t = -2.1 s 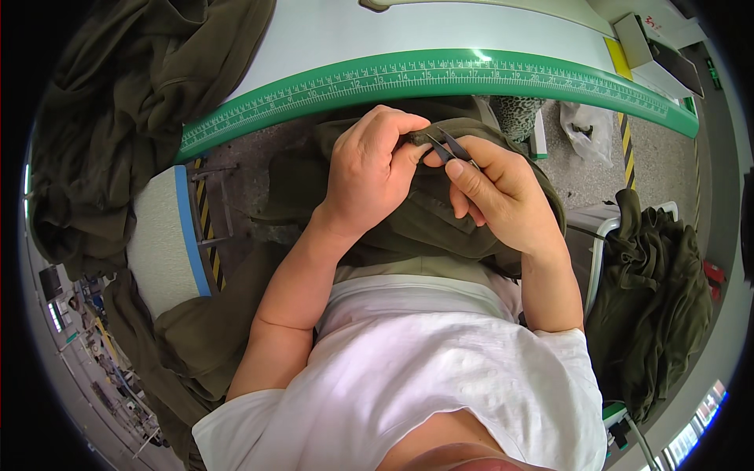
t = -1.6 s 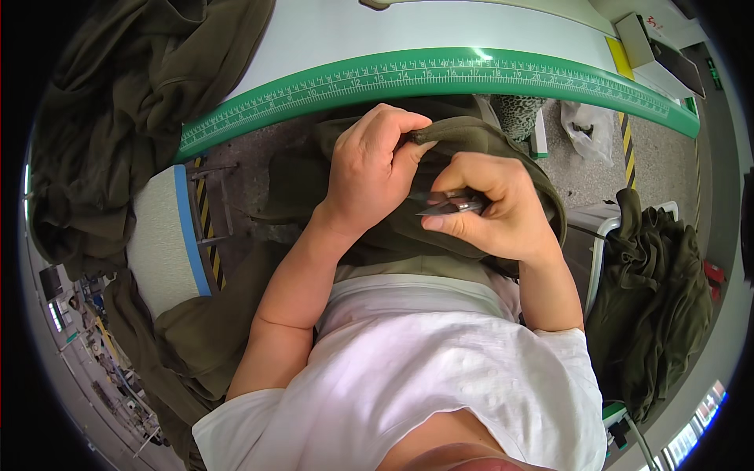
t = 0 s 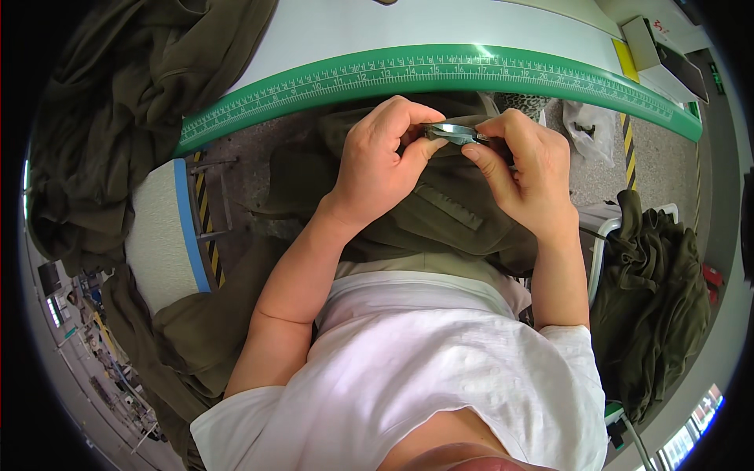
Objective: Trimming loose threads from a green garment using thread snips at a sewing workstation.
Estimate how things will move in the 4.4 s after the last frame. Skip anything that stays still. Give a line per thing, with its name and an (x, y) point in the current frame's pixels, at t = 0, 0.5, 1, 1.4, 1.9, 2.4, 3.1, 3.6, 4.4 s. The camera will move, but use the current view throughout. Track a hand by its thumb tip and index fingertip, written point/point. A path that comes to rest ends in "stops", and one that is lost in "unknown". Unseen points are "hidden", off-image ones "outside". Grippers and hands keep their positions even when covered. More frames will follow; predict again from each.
black thread snips: (459, 134) (461, 134) (512, 96) (496, 112) (484, 109) (481, 102) (481, 102) (477, 114) (480, 109)
olive green garment: (430, 200) (429, 201) (439, 196) stops
right hand: (469, 148)/(491, 137) (467, 148)/(488, 137) (500, 113)/(513, 108) (461, 121)/(468, 124) (455, 115)/(457, 126) (454, 109)/(455, 126) (456, 105)/(458, 125) (451, 123)/(451, 130) (453, 127)/(451, 129)

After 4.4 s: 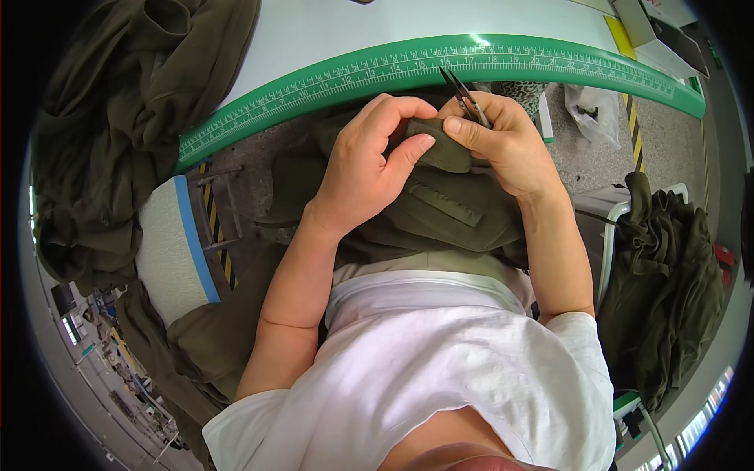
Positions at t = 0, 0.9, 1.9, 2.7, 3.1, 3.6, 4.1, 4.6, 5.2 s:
black thread snips: (468, 101) (474, 85) (472, 83) (474, 102) (468, 102) (465, 167) (446, 209) (486, 161) (477, 151)
left hand: (428, 138)/(422, 116) (436, 134)/(422, 138) (429, 138)/(419, 134) (411, 118)/(411, 113) (420, 134)/(418, 109) (399, 139)/(407, 125) (411, 172)/(398, 134) (410, 163)/(400, 129) (402, 160)/(393, 125)
right hand: (441, 122)/(440, 125) (437, 109)/(436, 103) (442, 106)/(438, 104) (442, 124)/(441, 113) (443, 126)/(444, 119) (448, 150)/(446, 130) (445, 172)/(437, 157) (446, 143)/(450, 125) (430, 156)/(437, 128)

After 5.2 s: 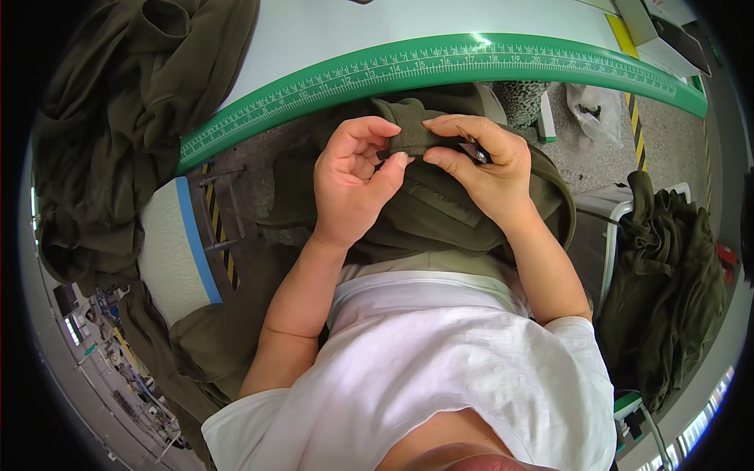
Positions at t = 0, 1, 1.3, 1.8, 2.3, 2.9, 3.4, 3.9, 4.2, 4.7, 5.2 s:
black thread snips: (478, 152) (470, 163) (470, 163) (471, 162) (476, 158) (454, 171) (452, 169) (451, 167) (448, 165) stops
olive green garment: (434, 198) (428, 200) (427, 201) (426, 202) (427, 203) (423, 209) (423, 209) (423, 210) (422, 210) (420, 209) (416, 208)
left hand: (402, 161)/(393, 126) (411, 164)/(404, 133) (416, 166)/(409, 136) (417, 167)/(410, 137) (420, 159)/(408, 144) (415, 156)/(405, 142) (412, 156)/(405, 143) (411, 158)/(404, 143) (411, 158)/(404, 142) (412, 156)/(407, 140) (412, 152)/(409, 138)
right hand: (430, 157)/(437, 129) (431, 165)/(459, 127) (431, 164)/(460, 129) (431, 168)/(459, 130) (428, 166)/(458, 125) (443, 177)/(427, 176) (439, 176)/(424, 175) (441, 177)/(427, 180) (437, 175)/(422, 177) (434, 174)/(423, 170) (430, 172)/(421, 167)

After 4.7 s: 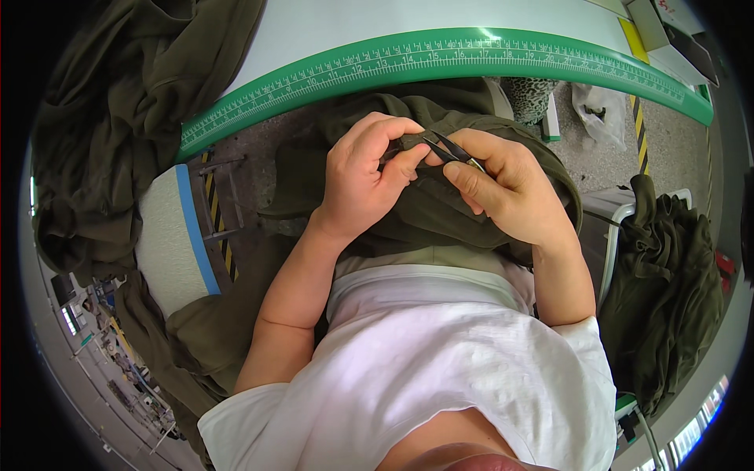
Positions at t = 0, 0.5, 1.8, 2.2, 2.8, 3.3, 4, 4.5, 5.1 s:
black thread snips: (457, 157) (455, 155) hidden (460, 156) (459, 152) (471, 144) (463, 154) stops

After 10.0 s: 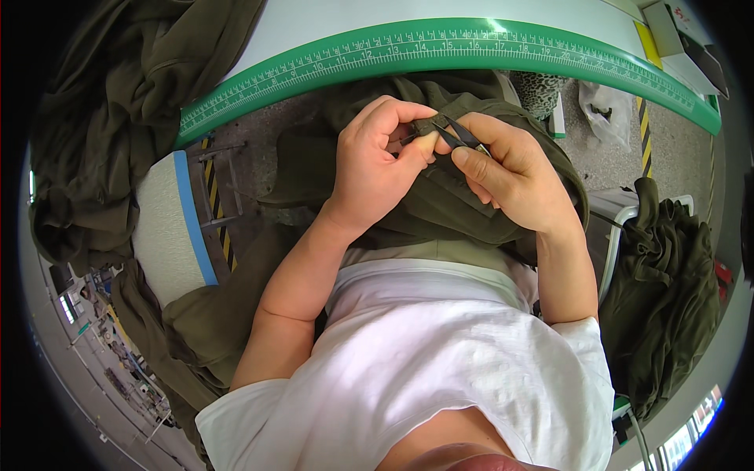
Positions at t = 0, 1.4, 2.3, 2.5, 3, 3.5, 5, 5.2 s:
black thread snips: (464, 140) (509, 101) (490, 97) (490, 97) (491, 81) (483, 79) (479, 77) (492, 75)
olive green garment: (434, 194) (445, 191) (442, 187) (442, 188) (445, 187) stops
left hand: (427, 133)/(431, 117) (447, 122)/(446, 111) (448, 106)/(440, 112) (444, 106)/(436, 114) (446, 106)/(438, 119) (446, 98)/(438, 100) (447, 114)/(448, 114) (443, 112)/(444, 115)
right hand: (454, 153)/(443, 152) (461, 103)/(465, 98) (461, 97)/(471, 101) (464, 93)/(471, 95) (460, 97)/(471, 97) (456, 87)/(473, 92) (447, 89)/(459, 100) (454, 88)/(460, 95)

